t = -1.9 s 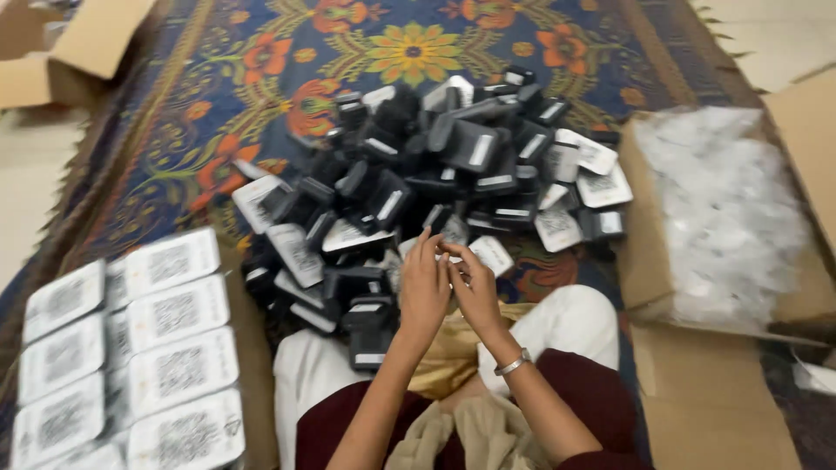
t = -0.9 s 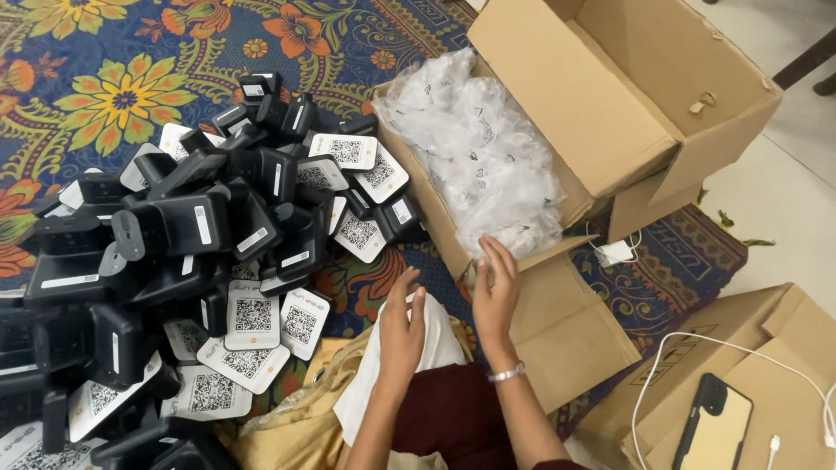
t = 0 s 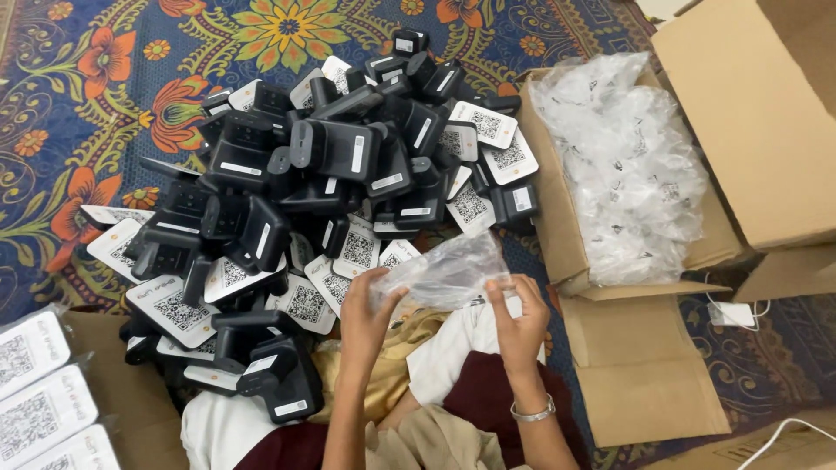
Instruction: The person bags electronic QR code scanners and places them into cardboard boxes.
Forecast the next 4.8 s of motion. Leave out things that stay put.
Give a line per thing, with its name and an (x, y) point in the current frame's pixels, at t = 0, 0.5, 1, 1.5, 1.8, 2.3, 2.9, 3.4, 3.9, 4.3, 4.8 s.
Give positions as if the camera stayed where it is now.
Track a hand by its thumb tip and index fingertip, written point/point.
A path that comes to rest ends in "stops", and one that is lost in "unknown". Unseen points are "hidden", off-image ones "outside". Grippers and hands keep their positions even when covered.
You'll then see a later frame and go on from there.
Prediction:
black QR scanner with white face: (398, 258) (398, 258) (398, 258) (398, 258) (398, 258) (398, 258) (414, 280) (478, 269) (469, 314) (448, 309) (407, 299)
clear plastic bag: (441, 272) (415, 308) (430, 283) (415, 296) (388, 304) (351, 300) (347, 303) (387, 296) (411, 304) (395, 305) (412, 287)
left hand: (402, 288)/(386, 272) (330, 280)/(340, 279) (363, 297)/(341, 268) (364, 295)/(337, 273) (437, 315)/(413, 292) (338, 295)/(335, 295) (332, 304)/(335, 285) (360, 303)/(365, 274) (384, 310)/(403, 267) (395, 312)/(417, 264) (453, 317)/(478, 267)
right hand: (481, 286)/(490, 285) (471, 298)/(460, 272) (495, 288)/(486, 251) (495, 298)/(484, 255) (463, 322)/(448, 323) (458, 251)/(454, 247) (436, 283)/(439, 287) (523, 281)/(516, 270) (541, 276)/(507, 263) (500, 293)/(485, 288) (458, 300)/(459, 289)

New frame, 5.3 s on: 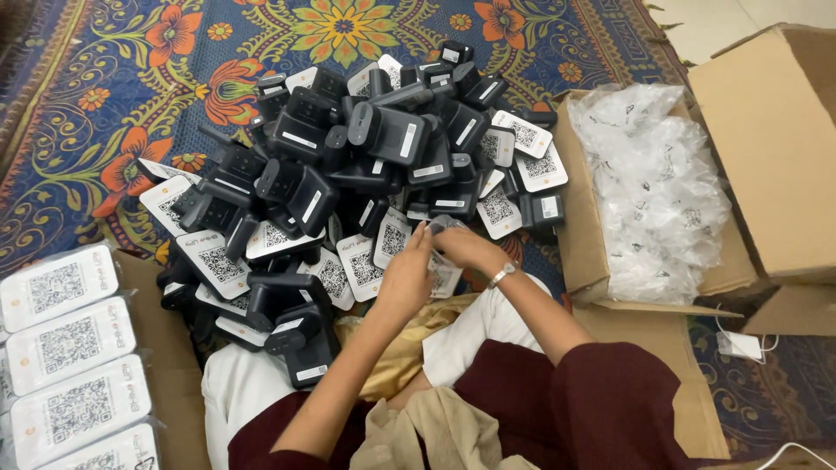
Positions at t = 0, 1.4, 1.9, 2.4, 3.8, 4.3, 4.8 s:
black QR scanner with white face: (441, 268) (428, 260) (431, 267) (432, 270) (345, 312) outside outside
clear plastic bag: (441, 256) (429, 246) (432, 266) (433, 269) (364, 308) (167, 460) outside
left hand: (416, 271)/(424, 225) (408, 246)/(395, 238) (427, 256)/(431, 255) (416, 264)/(413, 252) (338, 259)/(329, 264) (100, 461)/(101, 441) outside
right hand: (445, 249)/(434, 245) (441, 246)/(446, 231) (446, 253)/(436, 245) (429, 259)/(427, 254) (379, 272)/(375, 258) (181, 408)/(173, 380) outside/(102, 435)

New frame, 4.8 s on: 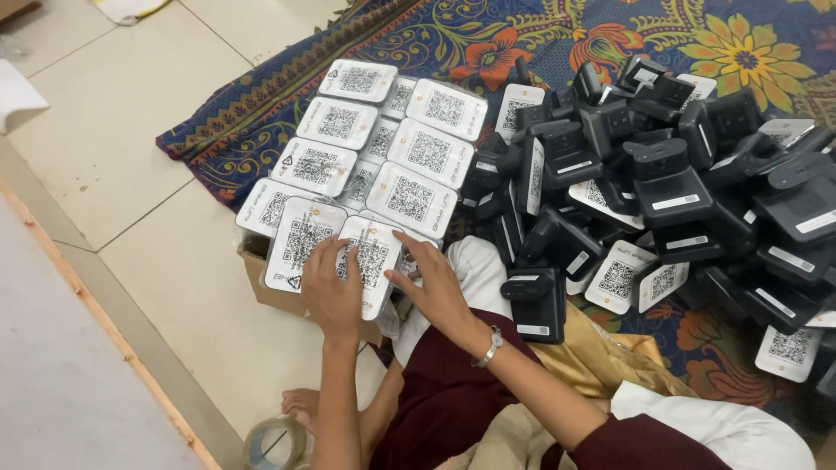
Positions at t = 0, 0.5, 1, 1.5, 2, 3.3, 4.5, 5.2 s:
black QR scanner with white face: (366, 265) (374, 258) (367, 262) (332, 239) (301, 128) (272, 69) hidden hidden
clear plastic bag: (366, 269) (374, 261) (366, 265) (332, 241) (301, 131) (272, 71) hidden hidden
cardboard box full of bagged scanners: (359, 193) (359, 193) (353, 186) (343, 178) (336, 115) (321, 62) hidden hidden
left hand: (351, 249)/(344, 240) (360, 247)/(350, 236) (419, 280)/(425, 256) (391, 258)/(393, 237) (364, 183)/(371, 164) (334, 131)/(337, 96) outside outside
right hand: (390, 269)/(399, 223) (380, 299)/(379, 245) (417, 283)/(397, 229) (418, 235)/(378, 208) (394, 174)/(361, 128) (455, 185)/(461, 142) outside outside

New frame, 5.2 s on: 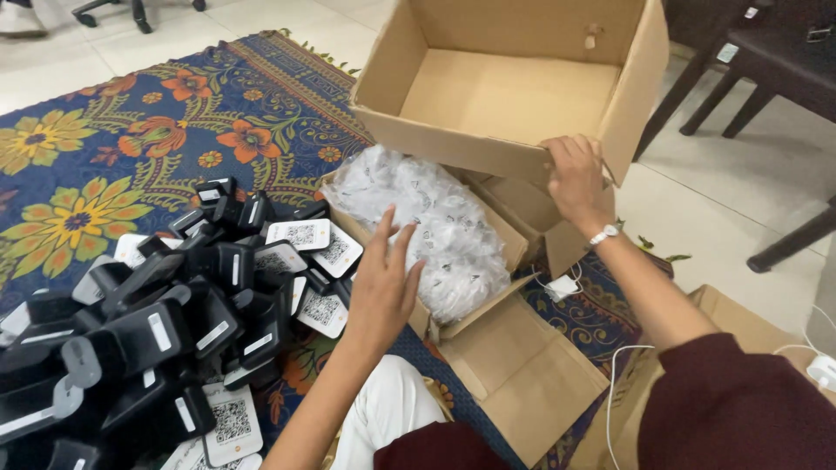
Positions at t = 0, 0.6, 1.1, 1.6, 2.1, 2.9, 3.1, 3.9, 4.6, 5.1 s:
large empty cardboard box: (509, 81) outside hidden outside outside outside outside outside outside outside
left hand: (419, 263)/(407, 225) outside outside outside outside outside outside outside outside outside
right hand: (556, 164)/(546, 147) (235, 338)/(211, 340) outside outside outside outside outside outside outside outside

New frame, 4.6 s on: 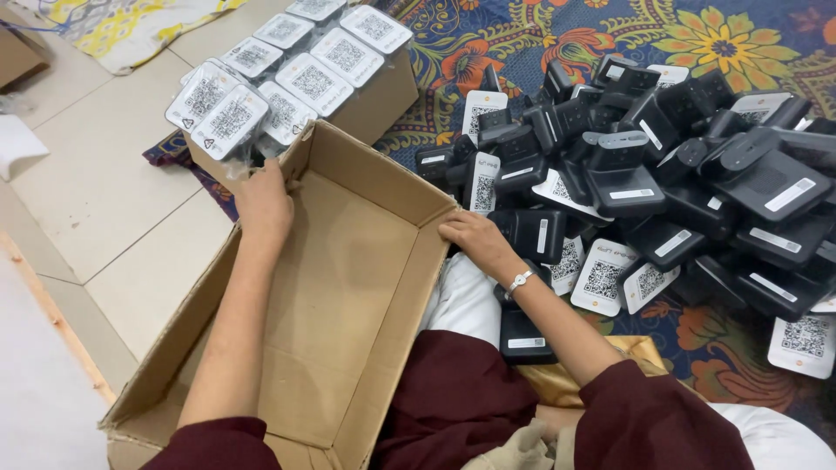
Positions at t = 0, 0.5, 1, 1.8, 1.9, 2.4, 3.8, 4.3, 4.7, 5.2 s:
large empty cardboard box: (300, 307) (310, 295) (331, 284) hidden hidden hidden (378, 243) stops
clear plastic bag: hidden hidden hidden hidden hidden hidden (638, 345) (628, 354) (641, 327) (636, 322)
left hand: (271, 189)/(271, 171) (291, 192)/(284, 178) (312, 191)/(286, 170) outside outside (804, 361)/(806, 329) (551, 281)/(558, 287) (583, 280)/(568, 283) (625, 256)/(606, 220) (676, 363)/(676, 345)
right hand: (449, 236)/(442, 230) (450, 224)/(444, 222) (457, 225)/(440, 211) outside outside outside (706, 368)/(695, 338) (696, 367)/(680, 334) (743, 407)/(678, 347) (778, 420)/(685, 328)

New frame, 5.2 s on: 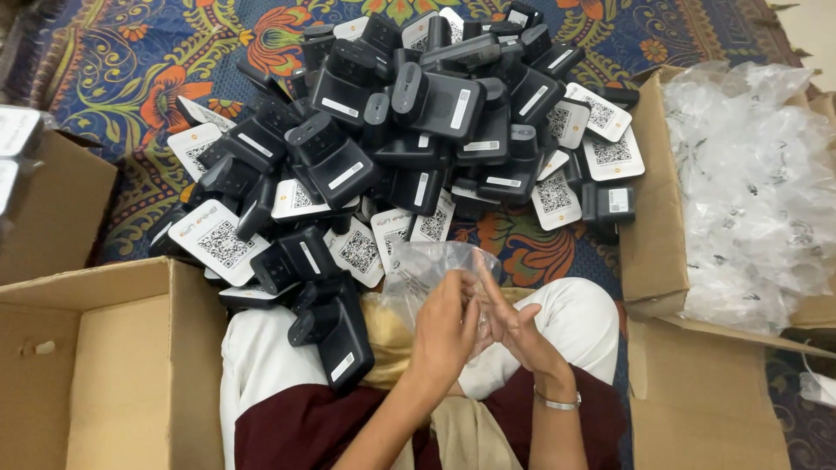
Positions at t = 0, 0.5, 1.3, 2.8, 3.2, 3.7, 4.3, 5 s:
clear plastic bag: (431, 281) (369, 227) (360, 240) (454, 253) (424, 233) (451, 249) (485, 253) (470, 238)
black QR scanner with white face: (334, 339) (334, 339) (394, 295) (586, 211) (540, 237) (585, 210) (569, 222) (524, 226)
left hand: (474, 297)/(467, 282) (341, 229)/(350, 219) (352, 246)/(344, 221) (446, 222)/(476, 184) (431, 255)/(461, 197) (510, 280)/(533, 226) (509, 290)/(537, 231) (436, 214)/(442, 211)
right hand: (544, 305)/(476, 258) (421, 294)/(409, 320) (442, 305)/(437, 303) (527, 275)/(525, 235) (508, 264)/(493, 253) (510, 283)/(509, 257) (506, 267)/(516, 254) (498, 218)/(505, 225)

